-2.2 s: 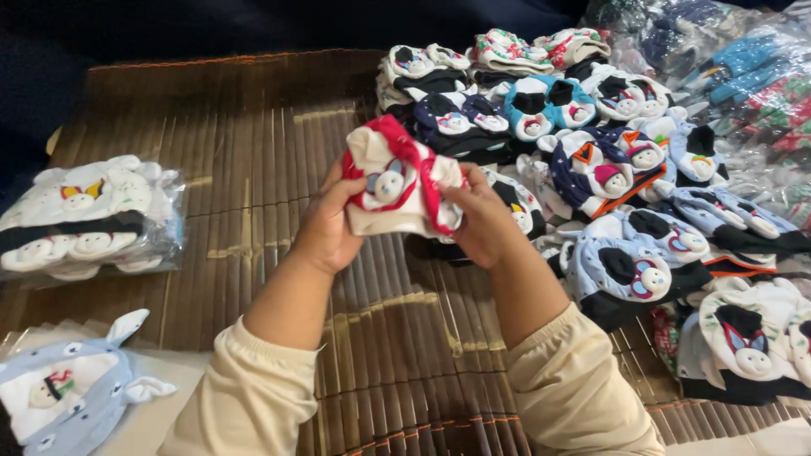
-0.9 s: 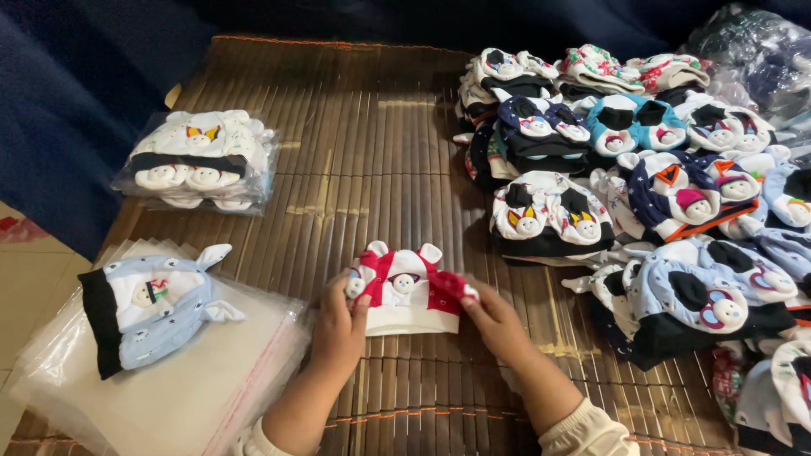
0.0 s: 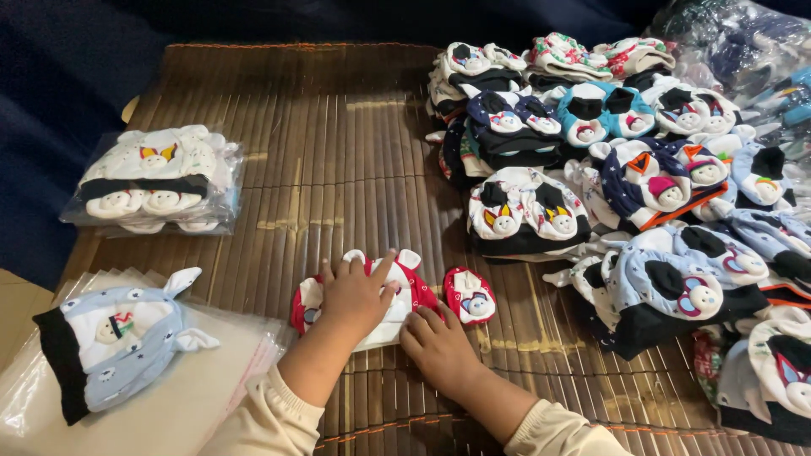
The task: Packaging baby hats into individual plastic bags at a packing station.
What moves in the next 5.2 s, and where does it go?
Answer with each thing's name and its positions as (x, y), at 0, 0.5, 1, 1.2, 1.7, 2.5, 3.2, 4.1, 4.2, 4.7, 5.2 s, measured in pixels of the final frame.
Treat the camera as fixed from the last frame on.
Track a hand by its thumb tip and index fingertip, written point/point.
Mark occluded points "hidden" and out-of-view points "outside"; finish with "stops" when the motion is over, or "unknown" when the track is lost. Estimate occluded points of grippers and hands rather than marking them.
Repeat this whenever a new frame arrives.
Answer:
red and white baby hat with ears: (387, 299) (400, 298) (392, 286) (394, 280) (397, 229) (397, 290) (400, 288) (411, 272) (412, 275) stops
red and white baby bootie: (469, 295) (469, 295) (469, 295) (469, 295) (469, 295) (469, 295) (468, 289) hidden hidden hidden (436, 326)
left hand: (395, 285)/(389, 250) (429, 267)/(410, 241) (402, 335)/(399, 292) (373, 295)/(379, 282) (342, 240)/(342, 211) (359, 322)/(387, 295) (396, 316)/(402, 304) (420, 300)/(425, 275) (418, 292)/(430, 276) (404, 306)/(415, 289) (404, 326)/(404, 294)
right hand: (408, 345)/(403, 325) (424, 362)/(414, 343) (431, 317)/(421, 300) (438, 300)/(426, 285) (457, 232)/(433, 215) (437, 328)/(412, 308) (483, 316)/(477, 288) (426, 328)/(421, 316) (430, 324)/(428, 313) (434, 326)/(433, 316) (348, 328)/(354, 314)

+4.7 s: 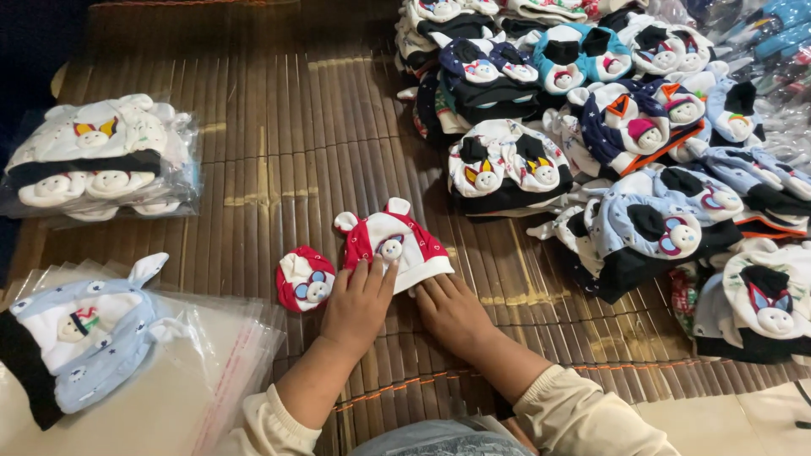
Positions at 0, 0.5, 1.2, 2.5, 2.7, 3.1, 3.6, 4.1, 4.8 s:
red and white baby bootie: (305, 280) (305, 280) (328, 245) (372, 294) (368, 291) (362, 301) (369, 306) stops
left hand: (385, 278)/(395, 260) (386, 299)/(383, 266) (377, 290)/(376, 293) (362, 286)/(365, 272) (359, 290)/(362, 278) (352, 291)/(356, 281) (353, 295)/(357, 280) (347, 294)/(353, 278) (345, 304)/(347, 306)
right hand: (417, 295)/(415, 286) (327, 306)/(332, 291) (351, 243)/(337, 230) (383, 307)/(373, 283) (377, 301)/(368, 280) (368, 314)/(358, 293) (390, 316)/(367, 301) (427, 279)/(423, 272) (438, 290)/(434, 289)

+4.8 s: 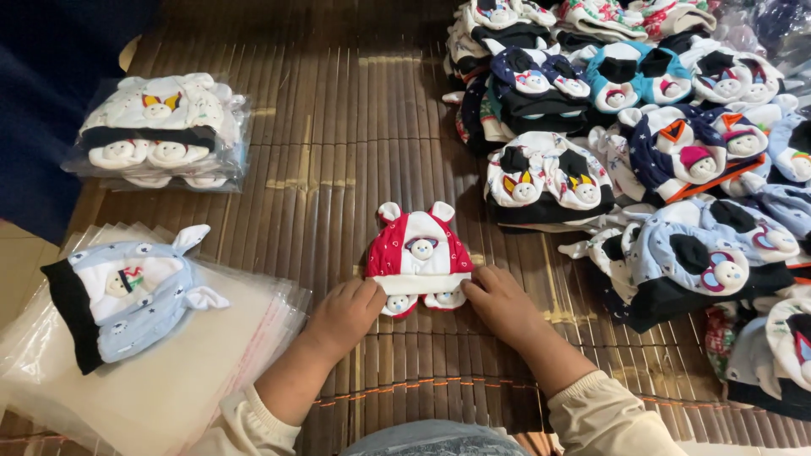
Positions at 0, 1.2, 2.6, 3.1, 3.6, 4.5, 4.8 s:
red and white baby hat with ears: (419, 251) (407, 247) (419, 251) (419, 251) (414, 252) (444, 261) (439, 259)
red and white baby bootie: (398, 303) (398, 303) (398, 303) (398, 303) (396, 301) (446, 316) (446, 317)
red and white baby bootie: (445, 299) (445, 299) (445, 299) (434, 302) (427, 304) (481, 299) (475, 302)
clear plastic bag: hidden hidden (206, 348) (313, 306) (293, 300) (304, 277) (295, 268)
left hand: (377, 290)/(378, 292) (361, 284)/(346, 241) (221, 312)/(204, 287) (268, 305)/(233, 275) (310, 283)/(276, 264) (362, 287)/(361, 246) (432, 293)/(438, 290)
right hand: (468, 289)/(464, 287) (414, 257)/(420, 221) (295, 294)/(273, 298) (392, 265)/(380, 269) (432, 269)/(468, 269) (464, 269)/(480, 247) (457, 275)/(485, 250)

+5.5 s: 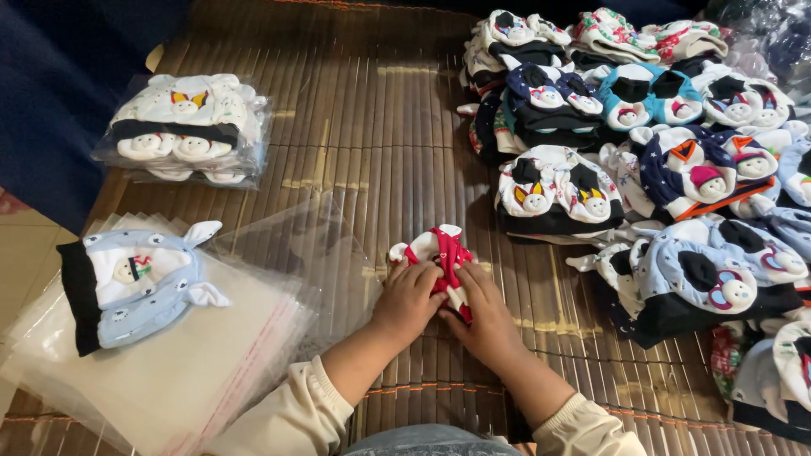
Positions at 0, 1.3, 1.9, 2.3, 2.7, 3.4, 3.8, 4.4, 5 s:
red and white baby hat with ears: (437, 263) (460, 274) (474, 268) (397, 324) (424, 301) (449, 272) (427, 271) (413, 258) (415, 246)
clear plastic bag: (308, 266) (315, 266) (332, 219) (357, 217) (371, 214) (360, 211) (375, 217) (377, 228) (401, 233)
left hand: (444, 297)/(442, 270) (338, 346)/(330, 329) (359, 274)/(356, 253) (370, 272)/(367, 263) (377, 277)/(373, 266) (381, 278)/(392, 251) (408, 278)/(419, 249) (425, 294)/(424, 257) (449, 313)/(467, 275)
right hand: (442, 314)/(454, 268) (496, 316)/(487, 270) (514, 319)/(507, 268) (464, 356)/(430, 321) (461, 325)/(452, 285) (464, 292)/(480, 261) (433, 305)/(446, 271) (420, 312)/(450, 264) (430, 307)/(447, 292)

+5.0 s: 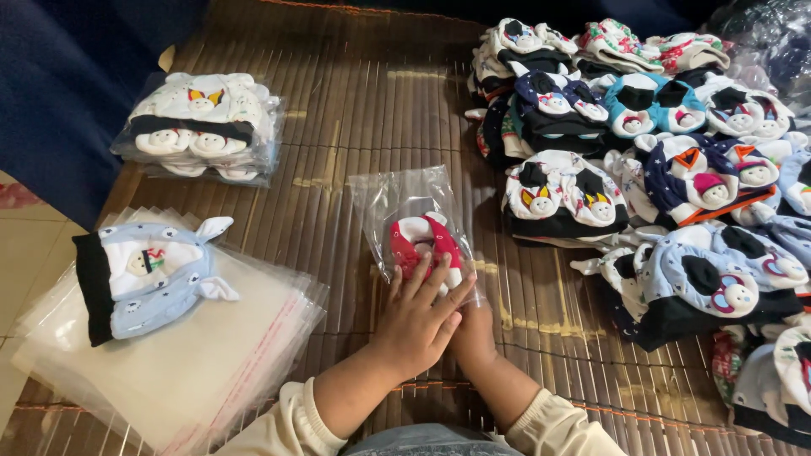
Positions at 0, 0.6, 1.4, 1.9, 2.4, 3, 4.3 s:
red and white baby hat with ears: (423, 248) (423, 251) (415, 233) (408, 220) (406, 216) (399, 212) (406, 218)
clear plastic bag: (413, 234) (413, 242) (415, 247) (412, 243) (412, 243) (410, 248) (408, 252)
left hand: (458, 313)/(477, 277) (447, 307)/(452, 263) (441, 319)/(461, 289) (438, 311)/(455, 279) (435, 314)/(452, 282) (383, 280)/(366, 243) (350, 250)/(343, 216)
right hand: (436, 309)/(453, 295) (430, 328)/(434, 290) (395, 299)/(391, 267) (391, 284)/(388, 253) (396, 289)/(386, 258) (438, 366)/(421, 328) (472, 252)/(473, 255)

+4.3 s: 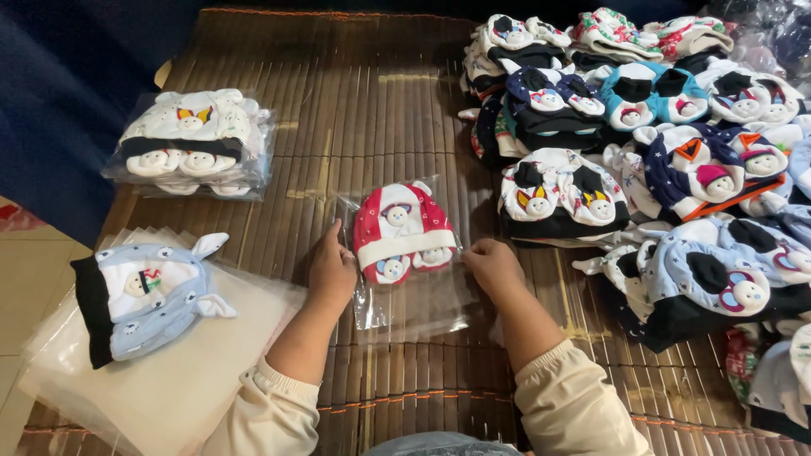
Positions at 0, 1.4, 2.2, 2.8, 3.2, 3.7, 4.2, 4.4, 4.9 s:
red and white baby hat with ears: (400, 223) (408, 235) (411, 241) (413, 241) (413, 241) (413, 240) (415, 240) (417, 236) (421, 258)
red and white baby bootie: (389, 269) hidden (393, 288) (395, 288) (394, 289) (396, 286) (397, 274) (398, 267) (403, 302)
red and white baby bootie: (432, 258) hidden (439, 284) (440, 284) (439, 286) (441, 282) (448, 272) (450, 264) (448, 302)
clear plastic bag: (404, 257) (407, 273) (413, 277) (414, 277) (414, 279) (414, 276) (416, 257) (418, 251) (419, 267)
left hand: (347, 258)/(338, 224) (415, 243)/(407, 210) (363, 289)/(352, 291) (356, 298)/(356, 300) (361, 312)/(357, 300) (359, 299)/(359, 297) (355, 289)/(355, 285) (355, 283)/(354, 276) (366, 316)/(364, 310)
right hand: (469, 254)/(472, 257) (414, 241)/(410, 208) (468, 282)/(474, 275) (474, 288)/(474, 286) (471, 296)/(470, 296) (474, 291)/(474, 287) (483, 282)/(481, 278) (489, 279)/(490, 271) (480, 321)/(482, 310)

